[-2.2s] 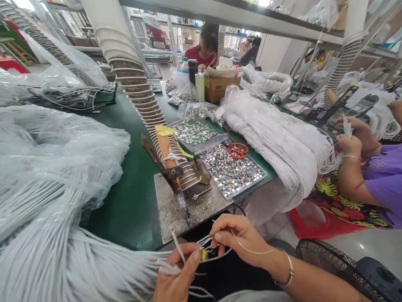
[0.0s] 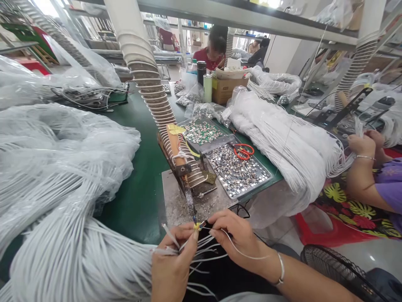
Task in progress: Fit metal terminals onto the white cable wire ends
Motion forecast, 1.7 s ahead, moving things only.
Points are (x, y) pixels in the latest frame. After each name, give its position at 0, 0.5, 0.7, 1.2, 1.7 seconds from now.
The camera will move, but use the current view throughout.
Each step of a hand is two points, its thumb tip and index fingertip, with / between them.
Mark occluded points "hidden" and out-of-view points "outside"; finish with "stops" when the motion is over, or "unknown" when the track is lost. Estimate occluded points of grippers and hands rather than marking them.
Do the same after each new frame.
thin solder wire: (240, 253) (232, 256) (231, 255) (232, 256) (233, 251)
right hand: (214, 231)/(213, 236) (205, 230)/(204, 236) (204, 229)/(203, 235) (206, 234)/(205, 239) (206, 229)/(205, 234)

